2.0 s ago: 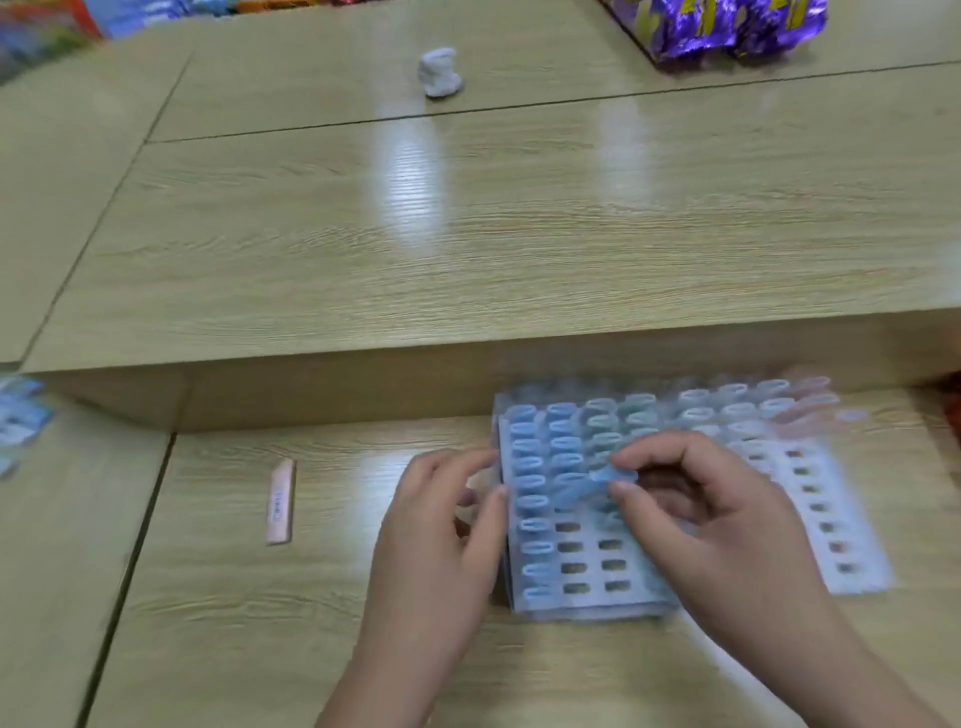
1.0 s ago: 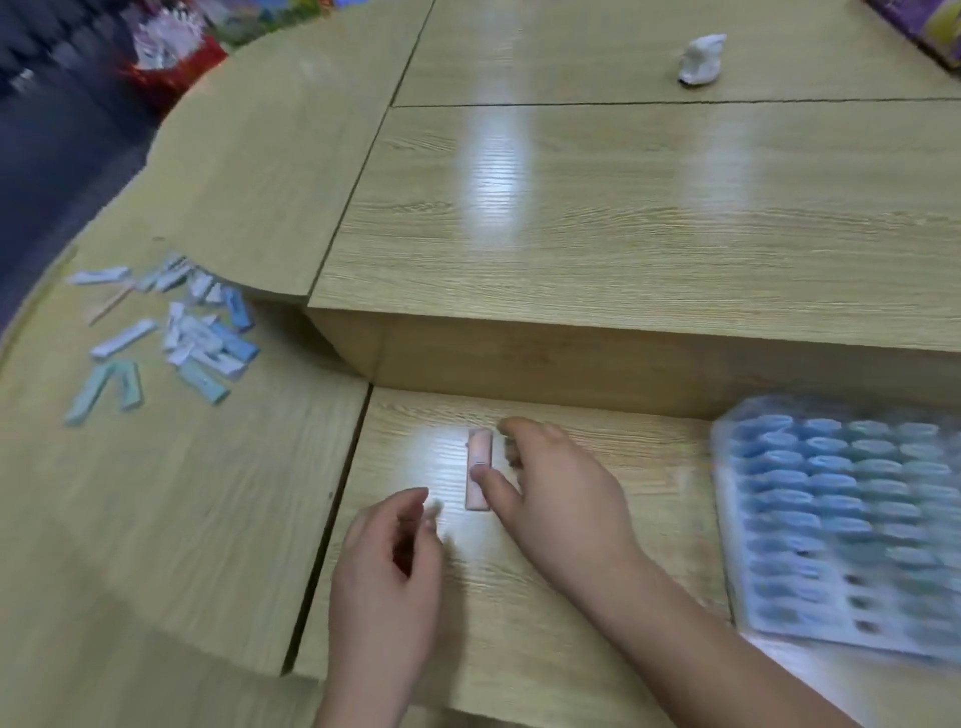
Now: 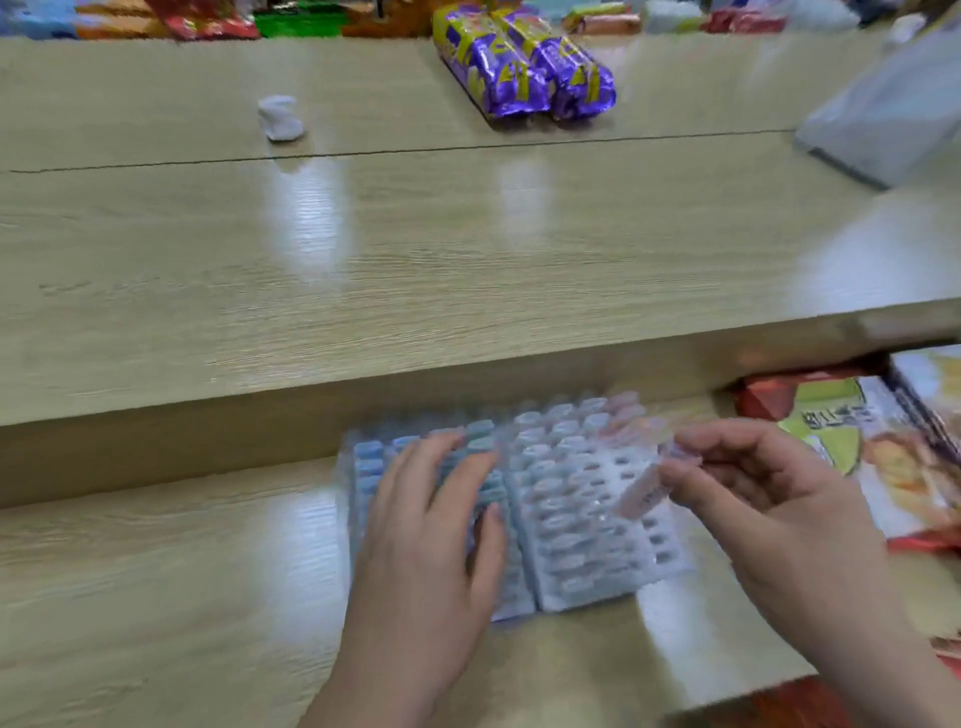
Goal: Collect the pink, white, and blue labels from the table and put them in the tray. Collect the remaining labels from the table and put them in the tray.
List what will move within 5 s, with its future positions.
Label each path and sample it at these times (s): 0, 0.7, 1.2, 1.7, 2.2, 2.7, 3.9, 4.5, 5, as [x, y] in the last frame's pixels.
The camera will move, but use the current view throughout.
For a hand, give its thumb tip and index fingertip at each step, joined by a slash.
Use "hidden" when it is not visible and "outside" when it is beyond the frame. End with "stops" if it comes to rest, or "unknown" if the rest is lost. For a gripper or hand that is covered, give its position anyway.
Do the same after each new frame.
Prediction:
pink label: [655, 482] [657, 440] [628, 436] hidden hidden hidden hidden hidden hidden
left hand: [486, 506]/[489, 462] [601, 488]/[580, 438] [599, 491]/[581, 440] [527, 492]/[510, 431] unknown
right hand: [669, 475]/[682, 446] [678, 442]/[676, 439] [663, 461]/[647, 435] [695, 499]/[645, 475] unknown

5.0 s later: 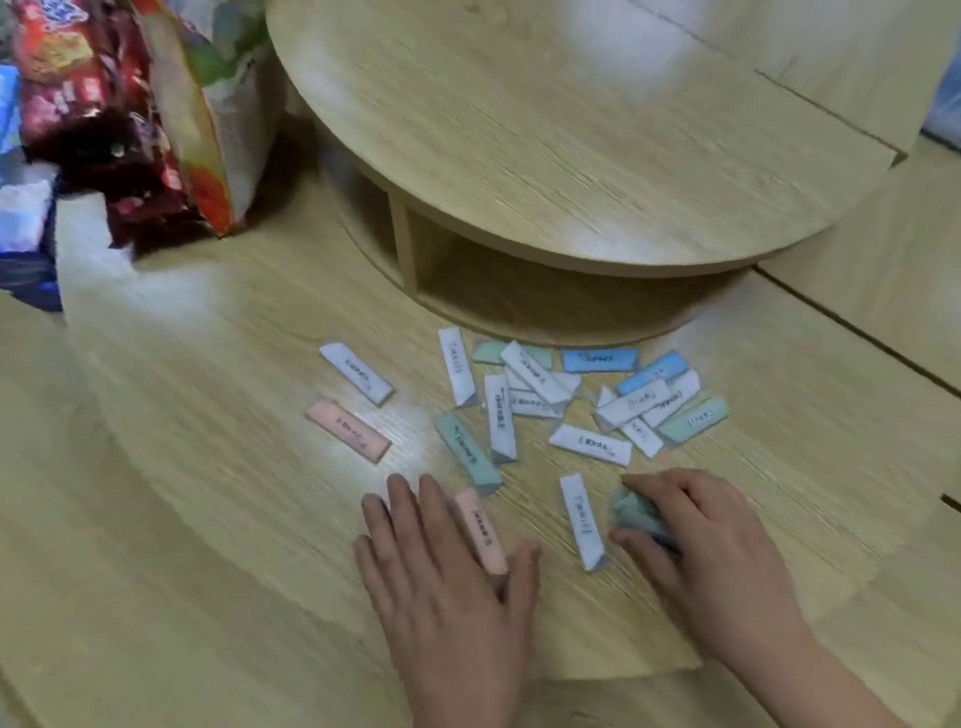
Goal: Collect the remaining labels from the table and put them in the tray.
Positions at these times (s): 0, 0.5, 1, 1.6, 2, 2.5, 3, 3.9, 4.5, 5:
large bunch of pastel labels: [548, 402] [548, 402] [538, 418] [534, 426] [556, 418] [569, 369] [517, 359] [431, 371] [392, 380] [407, 394]
left hand: [531, 541]/[426, 481] [468, 514]/[440, 492] [495, 443]/[484, 396] [514, 446]/[506, 400] [515, 429]/[507, 408] [581, 348]/[582, 353] [564, 374]/[564, 333] [493, 373]/[475, 342] [451, 391]/[431, 355] [452, 406]/[440, 373]
right hand: [618, 527]/[634, 482] [639, 455]/[643, 444] [570, 453]/[612, 373] [573, 436]/[597, 416] [607, 424]/[619, 403] [552, 369]/[563, 329] [516, 392]/[546, 300] [590, 404]/[584, 360] [534, 393]/[528, 367] [482, 445]/[502, 354]

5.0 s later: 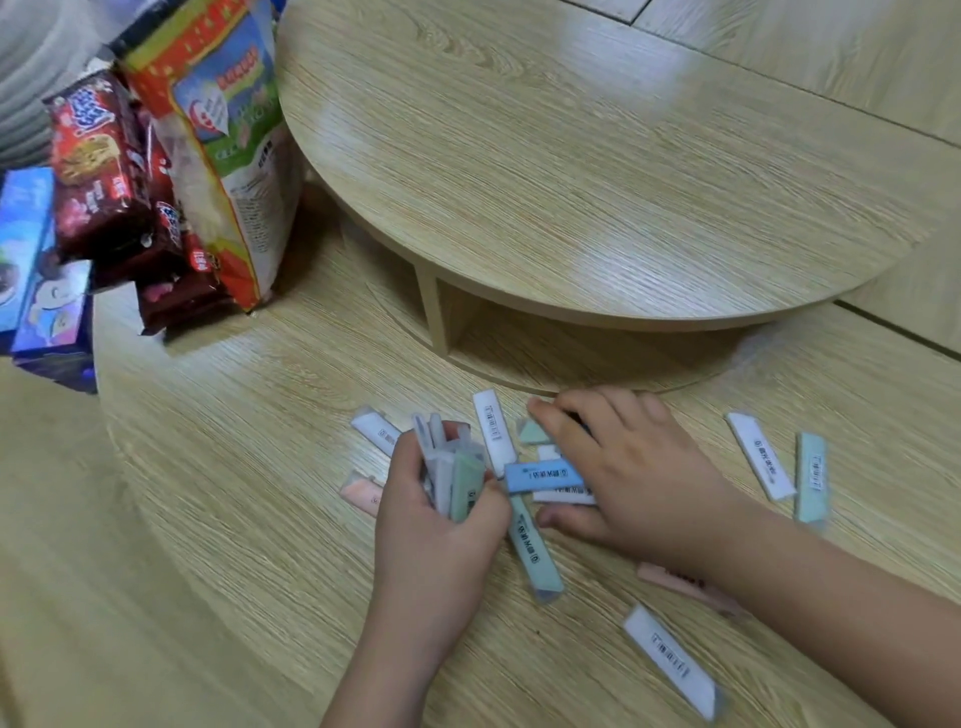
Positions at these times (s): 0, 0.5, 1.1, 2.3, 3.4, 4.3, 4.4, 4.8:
large bunch of pastel labels: [451, 468] [467, 464] [507, 413] [521, 407] [530, 472] [486, 476] [447, 480] [330, 508]
small bunch of pastel labels: hidden hidden hidden hidden [657, 546] [724, 443] [709, 427] [661, 448]
left hand: [499, 480]/[486, 450] [523, 473]/[501, 441] [558, 418]/[533, 379] [591, 415]/[546, 381] [592, 498]/[559, 442] [569, 505]/[504, 413] [530, 506]/[473, 423] [410, 529]/[369, 469]
right hand: [533, 516]/[546, 411] [559, 450]/[563, 414] [535, 428]/[505, 371] [607, 415]/[602, 332] [674, 575]/[683, 558] [713, 426]/[780, 417] [701, 433]/[771, 401] [668, 461]/[673, 419]

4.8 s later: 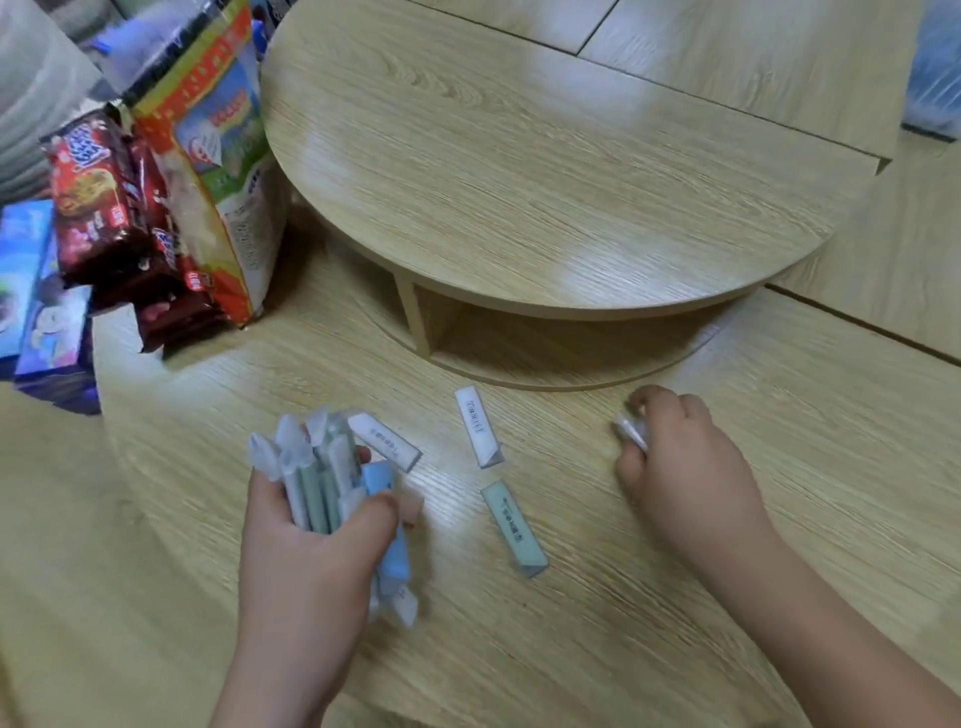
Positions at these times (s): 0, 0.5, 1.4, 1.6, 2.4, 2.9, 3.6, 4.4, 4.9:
large bunch of pastel labels: [329, 488] [264, 507] [250, 503] [233, 519] [248, 537] [271, 534] outside outside outside
small bunch of pastel labels: [631, 431] [500, 509] [371, 420] [364, 429] [370, 501] [369, 516] outside hidden outside
left hand: [401, 504]/[362, 453] [313, 515]/[283, 469] [271, 519]/[244, 473] [247, 540]/[222, 489] [270, 555]/[229, 530] [290, 552]/[253, 524] outside unknown
right hand: [638, 442]/[640, 404] [466, 576]/[503, 481] [359, 432]/[366, 363] [343, 470]/[363, 393] [383, 525]/[340, 452] [375, 513]/[314, 428] outside unknown

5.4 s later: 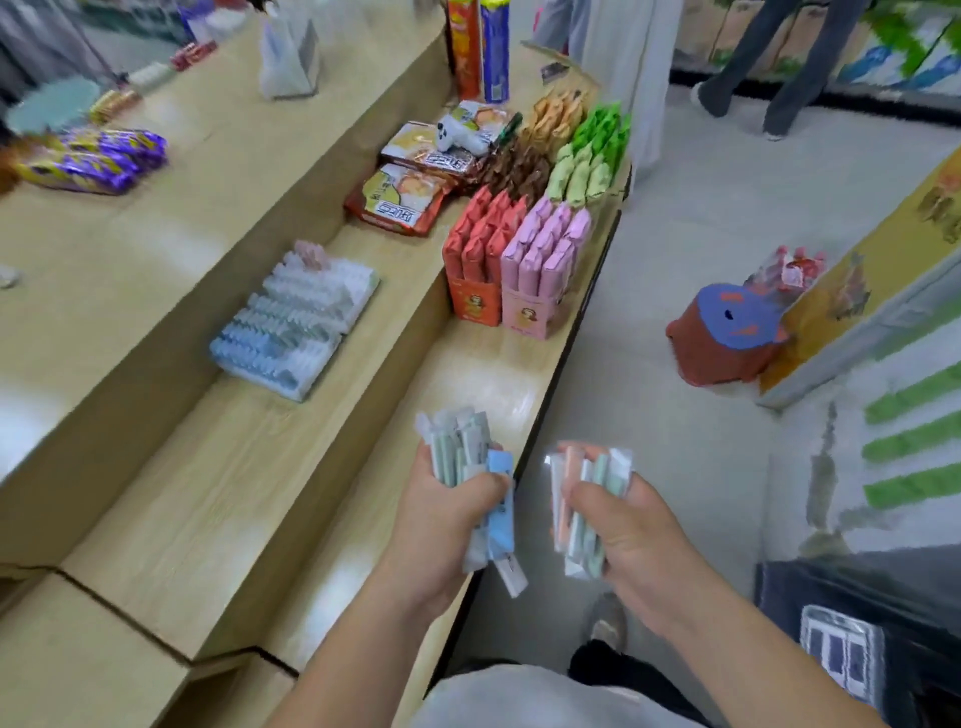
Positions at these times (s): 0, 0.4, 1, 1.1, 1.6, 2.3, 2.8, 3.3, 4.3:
large bunch of pastel labels: [467, 465] [381, 379] [188, 480] [195, 467] [189, 449] [206, 458] stops
small bunch of pastel labels: [587, 504] [462, 341] [210, 423] [218, 413] [209, 403] [228, 392] stops
white label: hidden hidden hidden hidden hidden [236, 491] [236, 483] [287, 263] [303, 242]
white label: hidden hidden hidden hidden hidden [199, 477] [186, 488] [247, 293] [293, 243]
left hand: [503, 488]/[492, 453] [406, 352]/[389, 341] [201, 446]/[172, 455] [203, 440]/[174, 446] [189, 418]/[119, 452] [183, 493]/[167, 485] [201, 490]/[190, 479] [256, 299]/[244, 294] [301, 256]/[294, 249]
right hand: [564, 489]/[554, 477] [440, 336]/[427, 330] [199, 435]/[192, 419] [203, 423]/[199, 401] [204, 410]/[191, 374] [241, 476]/[224, 477] [250, 485]/[244, 475] [298, 255]/[297, 252] [307, 248]/[303, 246]

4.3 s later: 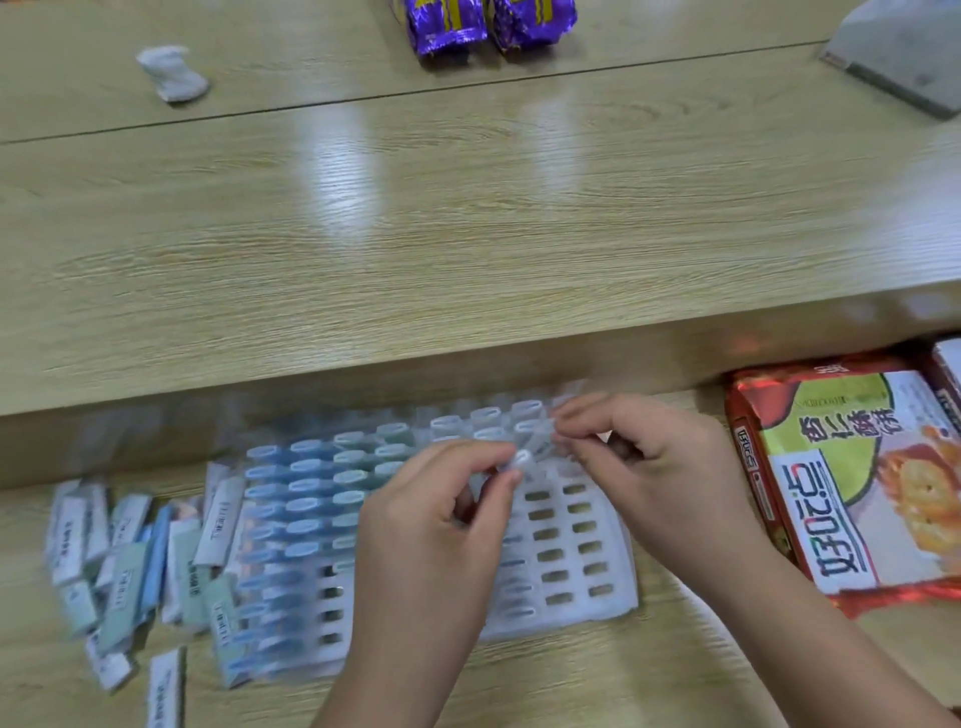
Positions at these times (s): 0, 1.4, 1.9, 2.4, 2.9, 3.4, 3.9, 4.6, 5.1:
white label: hidden hidden [41, 509] [26, 501] [384, 434] [582, 464] [548, 476] hidden hidden
white label: hidden hidden [34, 518] [43, 505] [155, 447] [473, 454] [477, 466] [497, 453] [556, 504]
left hand: [520, 473]/[522, 452] [74, 570]/[63, 545] [42, 518]/[27, 508] [40, 519]/[50, 495] [161, 400]/[160, 420] [462, 427]/[465, 426] [457, 446]/[459, 435] [453, 440]/[450, 432] [490, 520]/[494, 503]
right hand: [561, 437]/[557, 431] [147, 576]/[156, 541] [23, 507]/[73, 488] [28, 503]/[38, 481] [401, 401]/[401, 387] [603, 461]/[616, 454] [566, 486]/[568, 474] [554, 482]/[553, 452] [596, 506]/[580, 482]

